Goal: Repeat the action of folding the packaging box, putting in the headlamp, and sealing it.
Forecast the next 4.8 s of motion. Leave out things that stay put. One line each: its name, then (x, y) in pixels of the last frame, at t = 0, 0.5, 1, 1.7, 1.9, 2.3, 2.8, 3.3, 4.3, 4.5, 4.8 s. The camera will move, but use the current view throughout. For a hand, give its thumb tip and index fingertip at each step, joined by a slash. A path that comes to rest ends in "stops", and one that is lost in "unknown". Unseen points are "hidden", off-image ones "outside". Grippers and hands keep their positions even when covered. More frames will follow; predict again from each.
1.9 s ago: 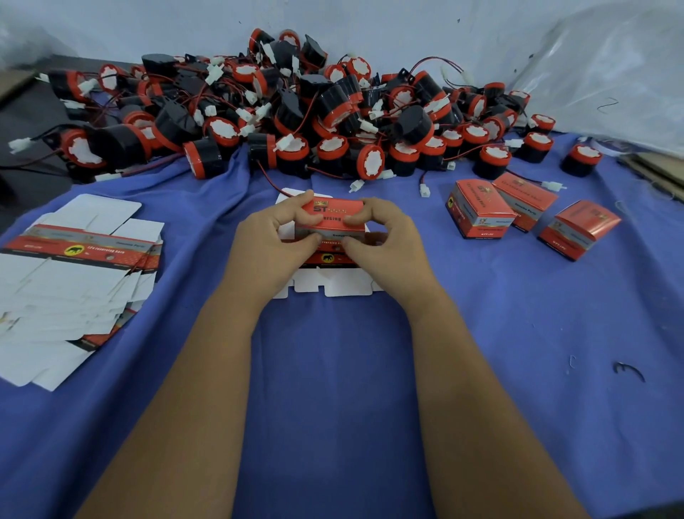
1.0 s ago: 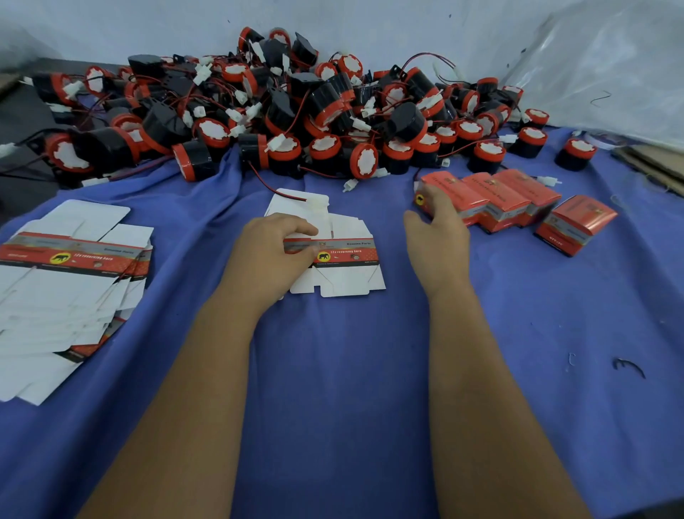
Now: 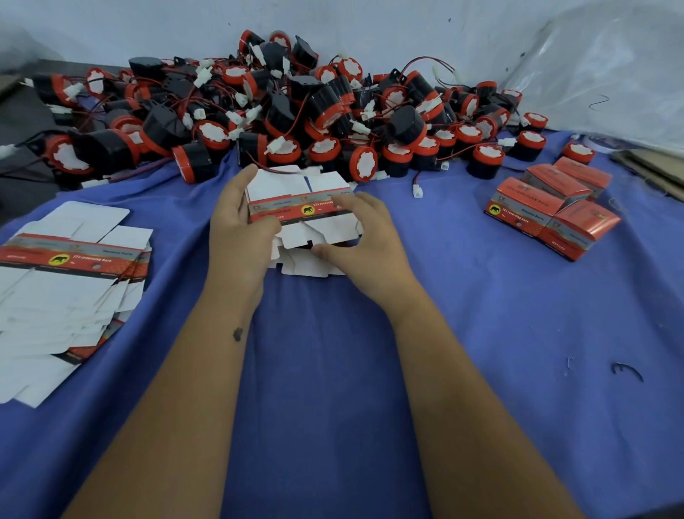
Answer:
red and white folding carton: (302, 207) (309, 199) (331, 194) (320, 186) (306, 200) (318, 199) (313, 205) (315, 213) (323, 214) (320, 214) (326, 224)
left hand: (272, 229)/(258, 171) (308, 224)/(285, 174) (315, 212)/(287, 172) (284, 196)/(299, 205) (279, 200)/(282, 173) (306, 232)/(300, 158) (295, 184)/(288, 158) (284, 175)/(310, 169) (293, 195)/(308, 161) (293, 195)/(303, 156) (299, 193)/(326, 199)
right hand: (316, 244)/(328, 195) (333, 229)/(330, 203) (349, 194)/(364, 189) (333, 222)/(377, 146) (317, 241)/(347, 162) (351, 228)/(370, 157) (329, 216)/(371, 146) (322, 196)/(320, 192) (356, 177)/(327, 170) (331, 205)/(327, 173) (351, 198)/(321, 191)

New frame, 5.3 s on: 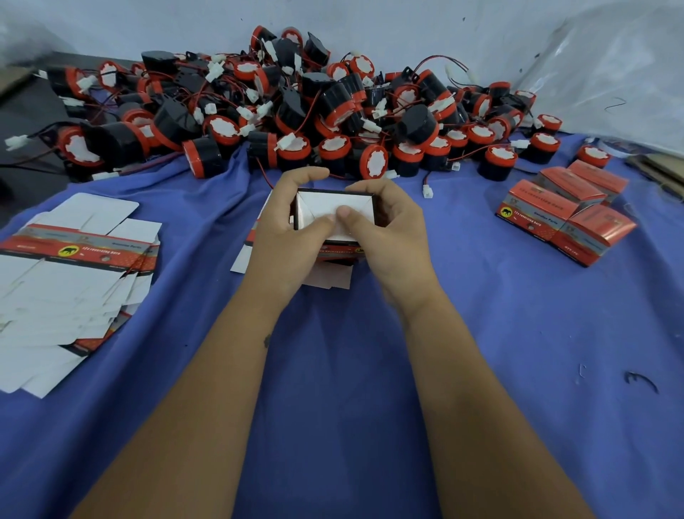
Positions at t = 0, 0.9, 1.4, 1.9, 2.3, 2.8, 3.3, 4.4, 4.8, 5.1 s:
red and white folding carton: (335, 219) (350, 224) (299, 189) (288, 183) (288, 183) (317, 197) (327, 204) (327, 210) (347, 230) (342, 228)
black and red headlamp with wire: (372, 162) (372, 162) (372, 162) (365, 157) (397, 165) (379, 177) (332, 200) (312, 209) (331, 225) (331, 221)
left hand: (326, 215)/(330, 169) (338, 189)/(346, 167) (313, 192)/(274, 178) (307, 190)/(262, 180) (306, 188)/(262, 178) (335, 224)/(295, 179) (331, 237)/(316, 185) (335, 235)/(310, 183) (339, 260)/(333, 202) (345, 248)/(334, 192)
right hand: (341, 209)/(346, 192) (368, 187)/(348, 189) (354, 209)/(367, 181) (352, 176)/(378, 131) (404, 172)/(409, 166) (363, 192)/(398, 146) (316, 218)/(340, 183) (385, 183)/(375, 188) (425, 179)/(413, 176) (380, 164)/(378, 189)

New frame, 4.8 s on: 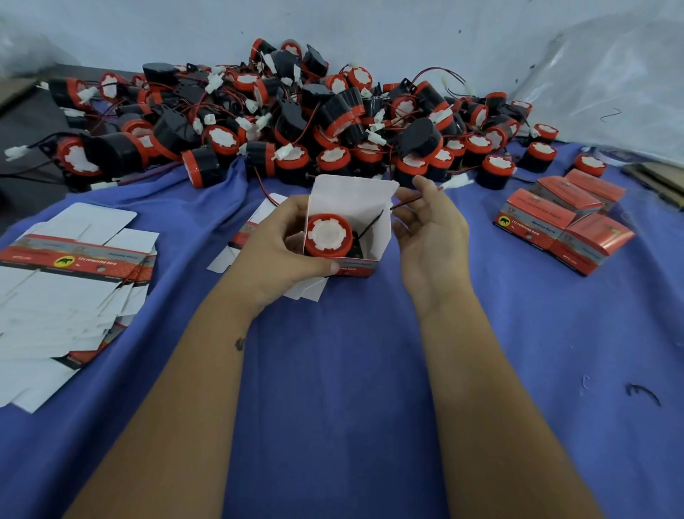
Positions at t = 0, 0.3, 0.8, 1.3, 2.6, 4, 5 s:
red and white folding carton: (344, 240) (340, 237) (329, 236) (326, 237) stops
black and red headlamp with wire: (328, 235) (328, 231) (315, 228) (313, 229) (309, 226) hidden hidden
left hand: (336, 269)/(331, 211) (342, 258)/(332, 201) (321, 232)/(309, 184) (326, 230)/(315, 203) (317, 212)/(317, 210) (308, 248)/(316, 216) (298, 224)/(309, 207)
right hand: (422, 188)/(410, 186) (376, 175)/(375, 199) (367, 204)/(357, 212) (351, 190)/(346, 200) (345, 210)/(332, 195) (331, 254)/(326, 219) (354, 230)/(343, 211)

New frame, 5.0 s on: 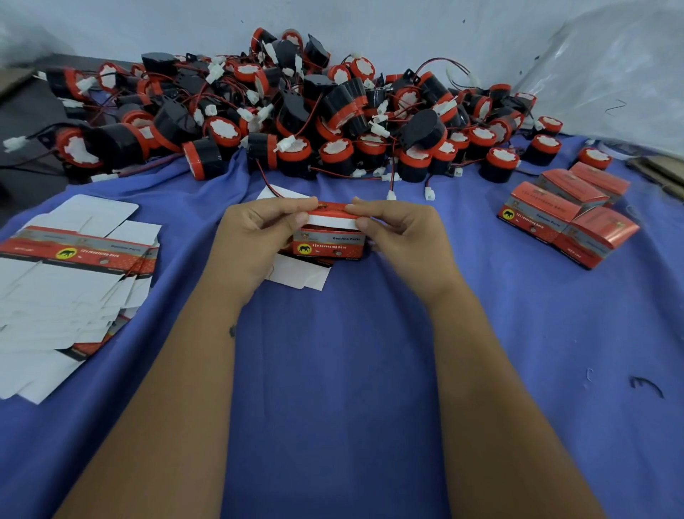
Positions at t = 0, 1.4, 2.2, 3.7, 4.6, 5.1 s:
red and white folding carton: (328, 231) (383, 200) (503, 221) stops
red and white folding carton: (298, 270) (303, 235) (304, 222) (302, 219) (420, 183) (328, 196)
left hand: (302, 217)/(313, 199) (293, 219)/(312, 202) (265, 204)/(272, 184) (261, 194)/(273, 180) (290, 221)/(282, 221) (322, 187)/(281, 137)
right hand: (359, 222)/(347, 204) (384, 224)/(404, 205) (313, 267)/(320, 223) (307, 259)/(316, 187) (421, 169)/(453, 149) (343, 224)/(344, 186)

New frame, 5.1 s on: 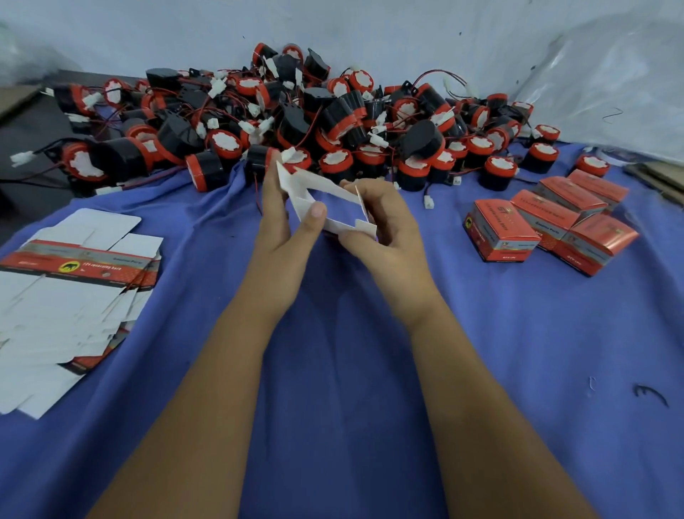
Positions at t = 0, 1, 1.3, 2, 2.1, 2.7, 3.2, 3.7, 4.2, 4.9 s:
red and white folding carton: (327, 208) (328, 226) (334, 227) (334, 223) (336, 223) (345, 229) (349, 230) (345, 214) (340, 222) (266, 192)
black and red headlamp with wire: (422, 140) (422, 140) (422, 140) (422, 140) (422, 140) (422, 140) (422, 140) (422, 140) (422, 140) (386, 171)
black and red headlamp with wire: (413, 172) (413, 172) (413, 172) (413, 172) (413, 172) (413, 172) (413, 172) (413, 172) (413, 172) (438, 192)
left hand: (321, 199)/(281, 151) (309, 209)/(317, 156) (302, 194)/(325, 166) (313, 203)/(327, 171) (317, 204)/(333, 177) (339, 224)/(342, 195) (337, 214)/(341, 195) (355, 240)/(331, 206) (347, 251)/(318, 219) (303, 207)/(247, 196)
right hand: (343, 234)/(343, 198) (331, 214)/(336, 202) (347, 213)/(343, 203) (345, 213)/(339, 189) (349, 218)/(344, 187) (350, 225)/(358, 197) (373, 198)/(344, 211) (359, 247)/(346, 243) (356, 255)/(331, 252) (363, 231)/(376, 247)

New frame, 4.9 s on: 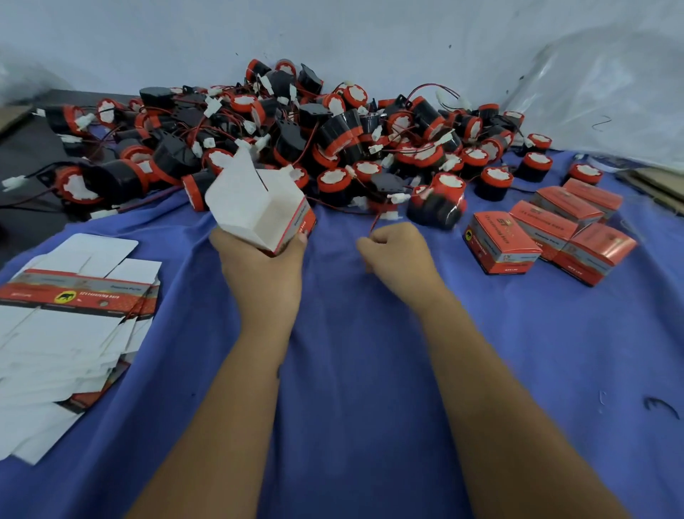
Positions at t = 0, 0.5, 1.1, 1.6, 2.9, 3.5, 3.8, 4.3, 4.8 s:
red and white folding carton: (266, 213) (294, 217) (306, 223) (296, 219) (329, 236) (333, 249) (335, 253) (346, 263) (336, 262)
black and red headlamp with wire: (387, 189) (367, 217) (369, 222) (358, 252) (337, 237) (326, 253) (325, 253) (337, 263) (334, 263)
black and red headlamp with wire: (440, 210) (449, 221) (451, 229) stops
left hand: (304, 226)/(247, 217) (329, 237)/(273, 220) (337, 238)/(290, 225) (327, 240)/(273, 222) (345, 278)/(322, 226) (346, 275)/(316, 227) (334, 239)/(318, 220) (355, 256)/(334, 225) (358, 256)/(335, 224)
right hand: (365, 248)/(378, 264) (437, 246)/(444, 244) (366, 239)/(375, 207) (347, 244)/(368, 226) (323, 260)/(338, 207) (366, 229)/(363, 246) (387, 220)/(398, 201) (390, 199)/(382, 188) (351, 223)/(339, 219)

